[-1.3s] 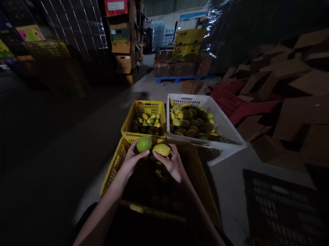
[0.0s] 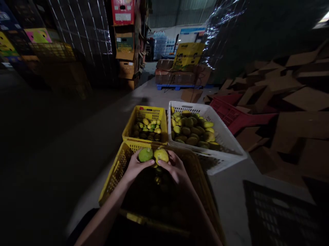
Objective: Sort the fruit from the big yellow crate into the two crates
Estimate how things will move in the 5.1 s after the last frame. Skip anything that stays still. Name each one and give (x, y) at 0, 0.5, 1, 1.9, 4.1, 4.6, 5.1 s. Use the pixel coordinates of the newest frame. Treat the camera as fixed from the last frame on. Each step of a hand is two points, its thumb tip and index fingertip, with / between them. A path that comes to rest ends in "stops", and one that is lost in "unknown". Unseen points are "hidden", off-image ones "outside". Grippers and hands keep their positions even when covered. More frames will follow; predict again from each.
left hand: (154, 159)/(151, 151) (144, 153)/(148, 152) (144, 149)/(151, 157) (152, 162)/(148, 145) (146, 150)/(149, 160) (151, 159)/(142, 149) (151, 160)/(142, 149)
right hand: (157, 162)/(161, 152) (159, 161)/(159, 153) (159, 159)/(162, 154) (160, 162)/(172, 151) (158, 171)/(162, 154) (157, 159)/(170, 152) (157, 160)/(168, 153)

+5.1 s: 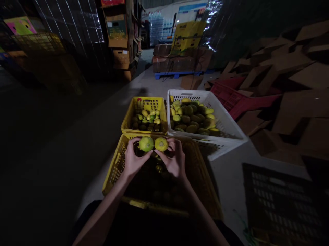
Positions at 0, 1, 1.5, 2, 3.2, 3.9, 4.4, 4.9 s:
green lemon: (147, 144) (139, 148) (140, 155) (149, 149) (156, 152) (164, 143) (162, 142) (158, 143)
yellow lemon: (161, 144) (157, 145) (147, 144) hidden hidden (145, 143) (146, 143) (145, 140)
left hand: (150, 150)/(140, 140) (135, 139)/(143, 140) unknown
right hand: (156, 150)/(167, 142) (162, 143)/(158, 135) (140, 157)/(140, 146) (146, 156)/(150, 141) (158, 142)/(151, 150) (156, 148)/(168, 137) (159, 150)/(166, 136) (163, 145)/(163, 136)

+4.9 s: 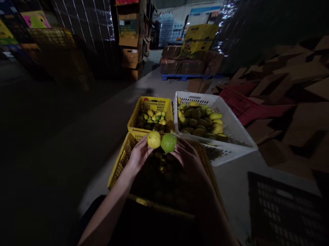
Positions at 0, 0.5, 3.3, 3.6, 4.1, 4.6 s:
large yellow-green lemon: hidden hidden (168, 140) (181, 133) (187, 150) (208, 153)
left hand: (148, 138)/(151, 135) (148, 138)/(156, 139) (143, 150)/(145, 150) (154, 160)/(152, 159) (162, 189)/(161, 186) unknown
right hand: (174, 145)/(174, 136) (174, 142)/(169, 139) (163, 141)/(167, 137) (175, 137)/(177, 133) (180, 152)/(182, 149) (206, 151)/(200, 149)

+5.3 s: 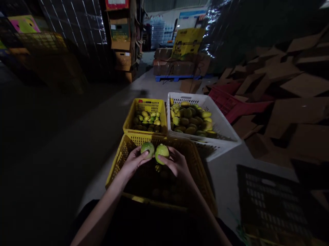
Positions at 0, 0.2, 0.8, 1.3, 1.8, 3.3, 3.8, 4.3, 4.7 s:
large yellow-green lemon: (162, 154) (162, 149) (163, 154) (162, 152) (166, 148) (160, 148) (162, 151) stops
left hand: (150, 151)/(150, 147) (146, 146)/(149, 147) (147, 144)/(151, 149) (148, 145)/(150, 155) (157, 156)/(149, 143) (149, 147)/(146, 141) (147, 143)/(151, 147) (148, 143)/(153, 149) (149, 144)/(152, 151)
right hand: (158, 157)/(161, 149) (163, 148)/(162, 145) (164, 147)/(163, 151) (161, 151)/(163, 150) (162, 153)/(169, 144) (162, 149)/(160, 146) (165, 146)/(159, 149) unknown

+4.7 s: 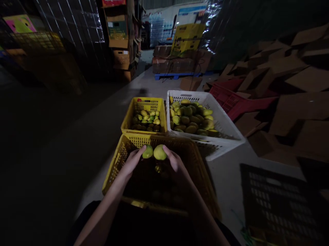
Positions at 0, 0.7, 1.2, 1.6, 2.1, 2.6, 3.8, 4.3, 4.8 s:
large yellow-green lemon: (160, 152) (161, 148) (163, 146) (161, 145) (161, 147) (161, 145) (159, 149) (160, 153) (168, 153)
green lemon with pale patch: (148, 151) (144, 146) (148, 146) (147, 143) (148, 145) (147, 144) (147, 147) (146, 152) (140, 155)
left hand: (147, 145)/(150, 152) (148, 152)/(142, 139) (150, 153)/(144, 140) (142, 145)/(141, 141) (147, 148)/(147, 144) (142, 144)/(141, 142) (142, 141)/(147, 140) (144, 143)/(151, 149) (137, 146)/(140, 143)
right hand: (164, 145)/(159, 151) (155, 151)/(166, 144) (157, 151)/(168, 143) (165, 150)/(165, 144) (163, 147)/(158, 143) (168, 146)/(164, 142) (160, 155)/(155, 150) (160, 158)/(159, 149) (171, 146)/(167, 143)

